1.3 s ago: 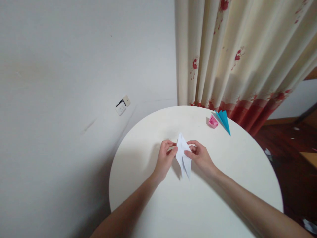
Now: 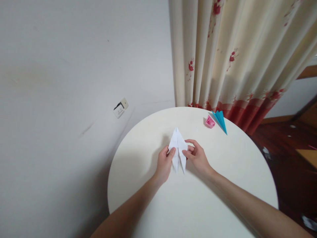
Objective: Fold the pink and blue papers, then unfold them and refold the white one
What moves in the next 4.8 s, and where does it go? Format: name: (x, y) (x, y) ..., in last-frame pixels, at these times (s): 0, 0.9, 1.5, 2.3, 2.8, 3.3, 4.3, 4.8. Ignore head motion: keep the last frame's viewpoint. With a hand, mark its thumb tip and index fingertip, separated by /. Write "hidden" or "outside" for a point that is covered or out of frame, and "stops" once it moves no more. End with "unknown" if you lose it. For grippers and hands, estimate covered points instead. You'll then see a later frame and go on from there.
white origami paper: (178, 148) (179, 142) (182, 149) (185, 146) (169, 140) (180, 141) (184, 140) (185, 141)
left hand: (176, 149)/(176, 149) (178, 153)/(174, 145) (177, 151)/(176, 152) (171, 149)/(169, 149) (164, 146)/(164, 146) (162, 143)/(163, 142) (177, 151)/(176, 144) (173, 152)/(178, 143)
right hand: (182, 151)/(185, 143) (185, 150)/(181, 147) (184, 149)/(186, 147) (196, 140)/(195, 143) (187, 153)/(184, 145) (191, 142)/(191, 146) (182, 150)/(182, 149) (185, 147)/(183, 150)

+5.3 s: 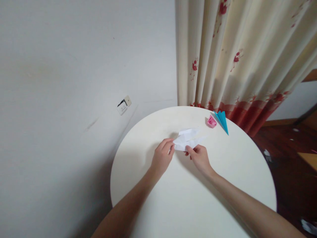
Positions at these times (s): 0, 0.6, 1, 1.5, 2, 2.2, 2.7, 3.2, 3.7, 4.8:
white origami paper: (186, 140) (176, 149) (174, 147) (174, 146) (177, 149) (180, 143) (175, 153) (177, 151) (149, 141) (142, 142)
pink origami paper: (212, 122) (212, 122) (212, 122) (212, 122) (212, 122) (212, 122) (212, 122) (212, 122) (212, 121) (175, 137)
left hand: (173, 146)/(177, 146) (167, 142)/(167, 144) (166, 143)/(166, 144) (168, 152)/(167, 141) (164, 147)/(166, 133) (181, 156)/(183, 145) (165, 146)/(163, 137) (172, 153)/(174, 143) (151, 141)/(151, 133) (172, 138)/(174, 137)
right hand: (186, 145)/(185, 152) (185, 151)/(185, 151) (181, 152)/(181, 152) (183, 156)/(181, 157) (182, 158)/(183, 163) (184, 152)/(181, 147) (182, 156)/(186, 143) (184, 147)/(186, 139) (213, 126)/(216, 122) (182, 146)/(178, 143)

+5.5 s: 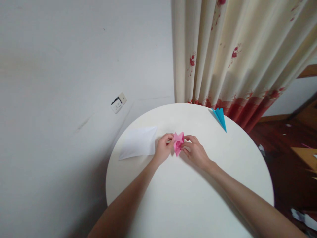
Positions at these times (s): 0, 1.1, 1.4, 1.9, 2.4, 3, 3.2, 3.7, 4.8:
pink origami paper: (178, 143) (174, 140) (175, 136) (173, 140) (183, 145) (183, 143) (183, 142) stops
left hand: (176, 139)/(176, 141) (170, 136)/(169, 140) (168, 135)/(168, 136) (168, 135)/(167, 138) (182, 146)/(180, 136) (178, 147)/(183, 147) (176, 147)/(183, 145) (176, 142)/(175, 135) (173, 143)/(177, 138)
right hand: (183, 148)/(180, 148) (183, 149)/(179, 149) (191, 142)/(189, 140) (188, 149)/(183, 150) (187, 141)/(186, 143) (188, 139)/(187, 146) (189, 139)/(187, 146) (192, 138)/(186, 137) (195, 136)/(193, 133)

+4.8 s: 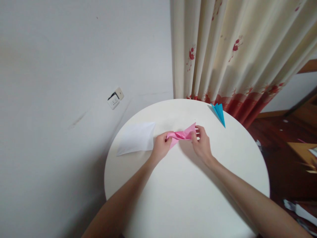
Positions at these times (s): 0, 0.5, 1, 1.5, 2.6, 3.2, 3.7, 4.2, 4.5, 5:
pink origami paper: (181, 136) (177, 143) (179, 144) (179, 140) (185, 144) (184, 147) (183, 145) (183, 141) (179, 139) (190, 128)
left hand: (171, 138)/(176, 134) (174, 140)/(174, 147) (175, 141)/(171, 149) (178, 143)/(178, 135) (182, 144)/(181, 140) (183, 141)/(182, 132) (181, 142)/(182, 136) (180, 141)/(180, 142) (171, 132)/(170, 135) (176, 136)/(171, 133)
right hand: (193, 131)/(192, 128) (181, 143)/(180, 142) (181, 143)/(182, 146) (185, 139)/(186, 144) (187, 139)/(188, 144) (187, 139)/(188, 145) (186, 139)/(187, 146) (186, 138)/(185, 139) (188, 133)/(187, 141) (199, 128)/(197, 135)

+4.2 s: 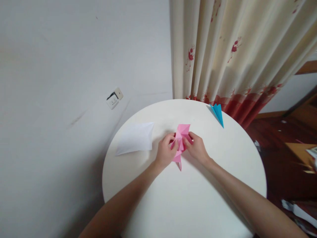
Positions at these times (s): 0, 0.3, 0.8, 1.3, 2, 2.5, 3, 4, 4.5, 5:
pink origami paper: (181, 141) (177, 139) (189, 129) (189, 128) (188, 131) (187, 132) (185, 136) (180, 133) (182, 132) (174, 135)
left hand: (178, 141)/(177, 142) (170, 132)/(168, 136) (174, 136)/(169, 133) unknown
right hand: (184, 138)/(183, 139) (186, 133)/(186, 141) (197, 128)/(195, 135) (194, 130)/(193, 132) (190, 132)/(191, 135) (189, 133)/(191, 136) (182, 140)/(182, 139) (179, 137)/(177, 146) (181, 139)/(181, 136) (183, 142)/(185, 141)

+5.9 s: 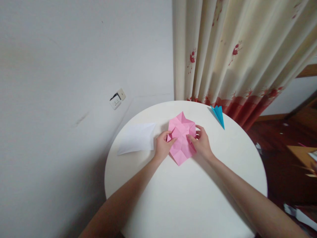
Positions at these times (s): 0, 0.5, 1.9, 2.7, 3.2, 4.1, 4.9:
pink origami paper: (182, 138) (179, 141) (136, 140) (139, 140) (130, 138) (136, 135) (136, 135)
blue paper airplane: (218, 115) (218, 115) (218, 115) (218, 115) (217, 114) (170, 125) (182, 125)
left hand: (176, 138)/(173, 134) (171, 135)/(169, 137) (139, 130)/(140, 123) (131, 134)/(131, 128) (154, 128)/(156, 120) (181, 137)/(182, 138) (179, 138)/(178, 136)
right hand: (188, 135)/(193, 127) (191, 136)/(190, 134) (145, 150)/(145, 155) (147, 141)/(151, 131) (222, 123)/(222, 122) (181, 141)/(181, 137) (183, 137)/(184, 140)

